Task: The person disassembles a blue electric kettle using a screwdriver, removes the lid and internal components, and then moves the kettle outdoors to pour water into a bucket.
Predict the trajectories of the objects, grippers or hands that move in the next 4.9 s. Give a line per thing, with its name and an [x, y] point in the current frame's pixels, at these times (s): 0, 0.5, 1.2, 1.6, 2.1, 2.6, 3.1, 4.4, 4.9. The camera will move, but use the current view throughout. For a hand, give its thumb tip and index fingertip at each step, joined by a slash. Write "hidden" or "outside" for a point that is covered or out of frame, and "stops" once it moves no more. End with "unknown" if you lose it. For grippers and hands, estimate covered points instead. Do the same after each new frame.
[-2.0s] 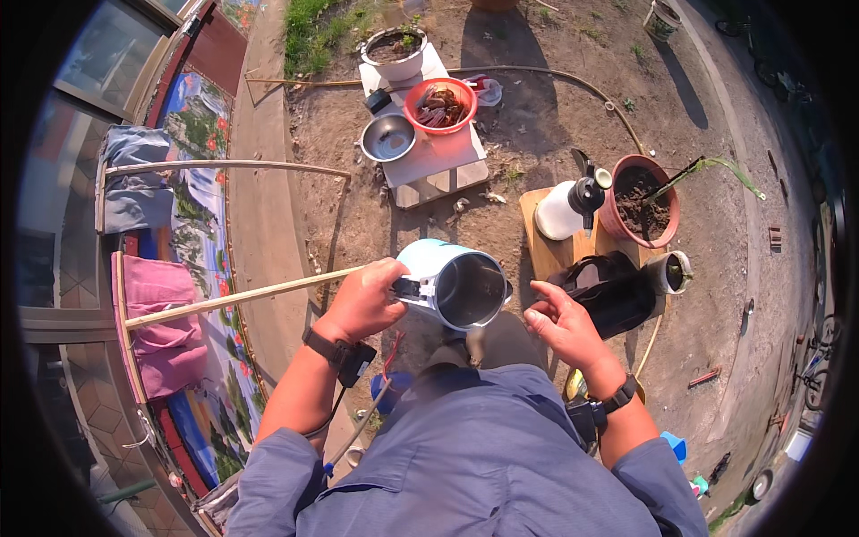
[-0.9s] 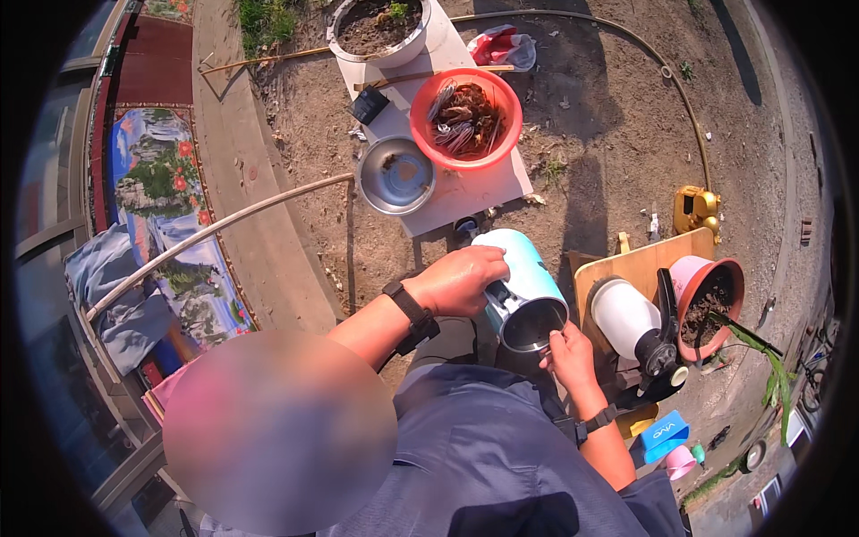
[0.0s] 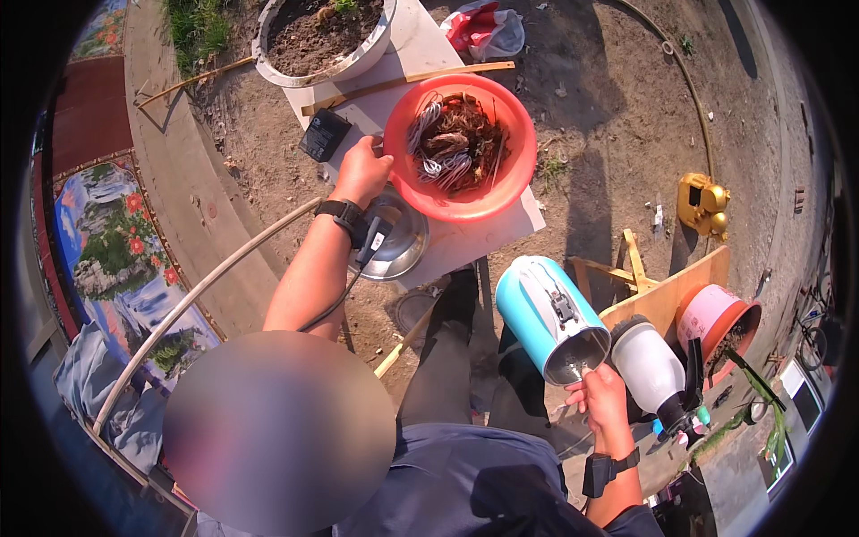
light blue electric kettle: [552, 318] [549, 294] [532, 262] [510, 218] [526, 200] [460, 148] [449, 139] stops
red plastic basin of copper wire scraps: [460, 146] [461, 149] [336, 199] [284, 260] [294, 278] [294, 283] [287, 284] [296, 317] [302, 322]
left hand: [390, 156]/[378, 139] [404, 148]/[408, 138] [276, 240]/[276, 218] [250, 310]/[245, 292] [264, 327]/[258, 309] [268, 335]/[261, 315] [264, 337]/[259, 320] [277, 362]/[269, 347] [284, 368]/[276, 352]
right hand: [586, 369]/[575, 369] [583, 351]/[572, 350] [570, 307]/[558, 309] [545, 253]/[538, 258] [557, 237]/[552, 241] [491, 186]/[481, 185] [451, 184]/[446, 174] [441, 255]/[457, 237] [529, 134]/[530, 120]

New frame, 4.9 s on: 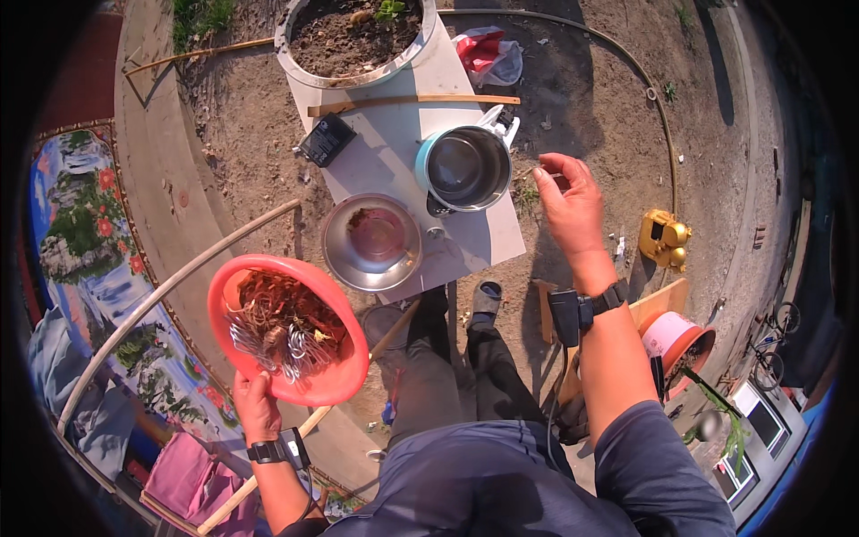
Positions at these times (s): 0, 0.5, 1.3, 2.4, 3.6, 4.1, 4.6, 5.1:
right hand: [537, 174]/[538, 161] [515, 147]/[511, 127] [518, 140]/[511, 121] [507, 128]/[507, 114] [502, 124]/[503, 112] [517, 120]/[513, 108] [522, 139]/[508, 115] [507, 117]/[504, 106]

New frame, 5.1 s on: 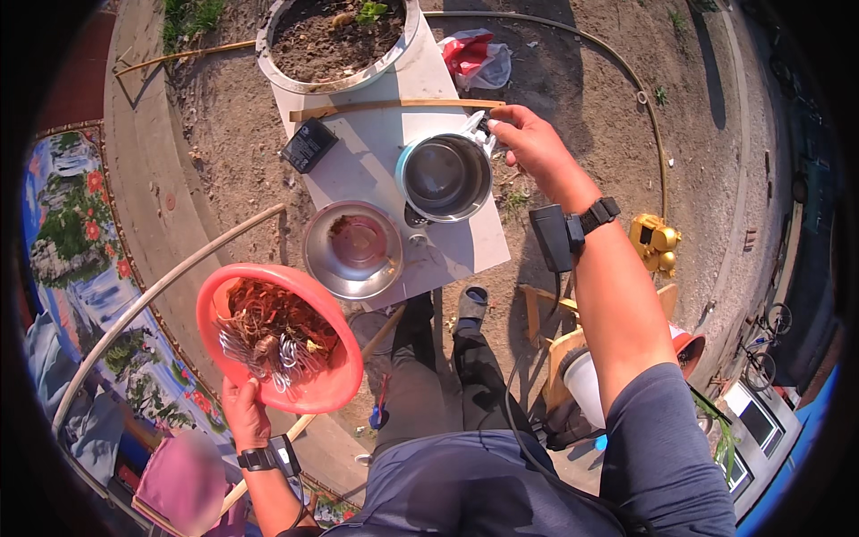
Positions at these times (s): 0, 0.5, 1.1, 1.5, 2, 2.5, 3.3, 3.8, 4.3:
right hand: [492, 122]/[490, 111] [488, 129]/[491, 119] [509, 130]/[503, 117] [500, 141]/[495, 119] [497, 124]/[497, 123] [495, 126]/[502, 121] [506, 142]/[500, 120] [508, 143]/[501, 117] [505, 156]/[497, 131]

